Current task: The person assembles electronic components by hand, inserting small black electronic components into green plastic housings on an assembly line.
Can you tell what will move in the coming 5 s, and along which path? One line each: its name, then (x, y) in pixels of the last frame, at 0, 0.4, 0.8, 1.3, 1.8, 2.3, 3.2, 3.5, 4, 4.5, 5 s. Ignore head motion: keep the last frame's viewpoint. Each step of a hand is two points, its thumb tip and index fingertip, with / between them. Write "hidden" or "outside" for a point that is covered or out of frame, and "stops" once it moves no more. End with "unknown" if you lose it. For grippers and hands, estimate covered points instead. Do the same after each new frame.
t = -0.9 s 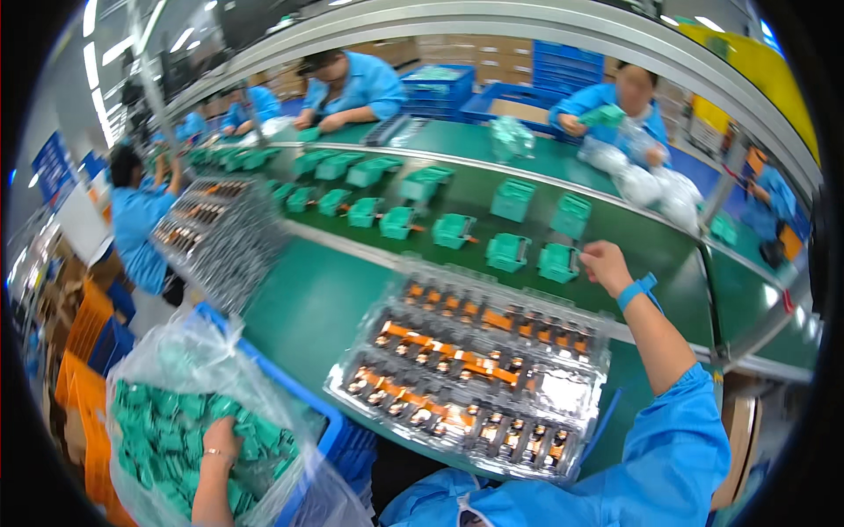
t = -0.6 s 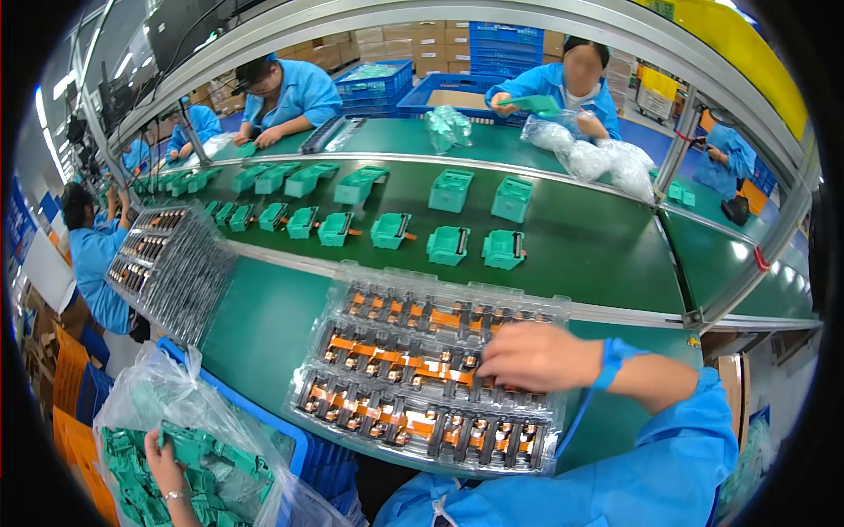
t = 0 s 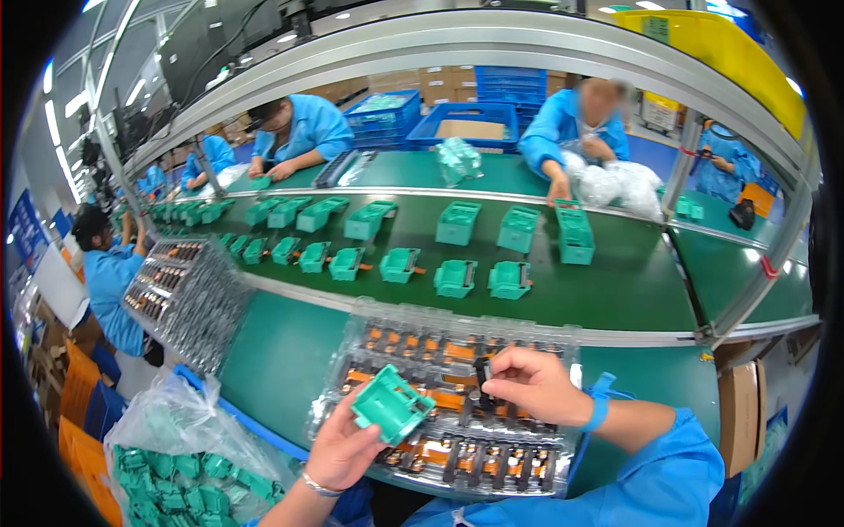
green plastic housing: (392, 403) (392, 410) (402, 420) (407, 425) (415, 414) (528, 299) (530, 291) stops
black component with orange ribbon cable: (484, 382) (428, 391) (426, 399) (429, 408) (442, 398) (490, 352) (547, 288) stops
green plastic housing: hidden hidden hidden hidden hidden hidden hidden (192, 473) (387, 405) (403, 417) (412, 422)
black component with orange ribbon cable: hidden hidden hidden hidden hidden hidden hidden hidden (480, 383) (433, 396) (437, 400)
left hand: (377, 430)/(371, 386) (391, 437)/(363, 389) (403, 447)/(377, 397) (405, 452)/(384, 406) (394, 450)/(356, 393) (226, 478)/(214, 462) (250, 485)/(252, 467) (176, 468)/(172, 459) (368, 423)/(370, 390) (399, 440)/(378, 400) (403, 440)/(385, 403)
right hand: (485, 390)/(484, 377) (438, 407)/(438, 392) (436, 409)/(436, 397) (435, 417)/(434, 407) (453, 411)/(450, 399) (560, 300)/(562, 290) (556, 313)/(550, 305) (497, 410)/(484, 402) (484, 391)/(482, 376) (443, 409)/(444, 393) (446, 411)/(445, 400)

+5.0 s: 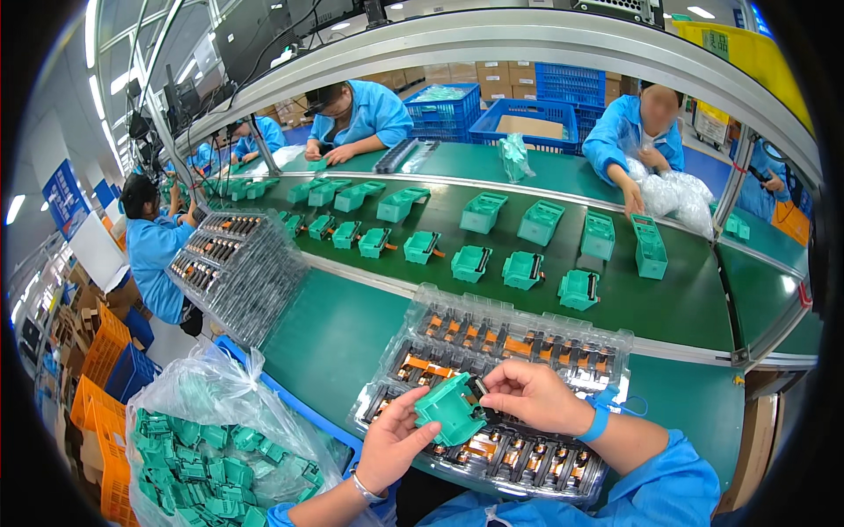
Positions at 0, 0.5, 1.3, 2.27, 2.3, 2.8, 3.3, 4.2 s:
green plastic housing: (450, 410) (457, 416) (547, 371) (573, 413) (573, 413) (612, 374) (618, 290) (612, 304)
black component with orange ribbon cable: (477, 390) (483, 400) (562, 356) (577, 394) (578, 394) (622, 354) (635, 291) (629, 300)
left hand: (438, 427)/(425, 388) (447, 437)/(435, 397) (349, 447)/(338, 423) (560, 422)/(573, 400) (563, 419)/(575, 400) (515, 365)/(517, 341) outside (255, 496)/(250, 476)
right hand: (485, 402)/(484, 391) (485, 402)/(490, 394) (579, 392)/(576, 384) (599, 428)/(599, 420) (601, 429)/(601, 421) (639, 382)/(640, 373) (631, 288)/(638, 289) (650, 313)/(646, 311)

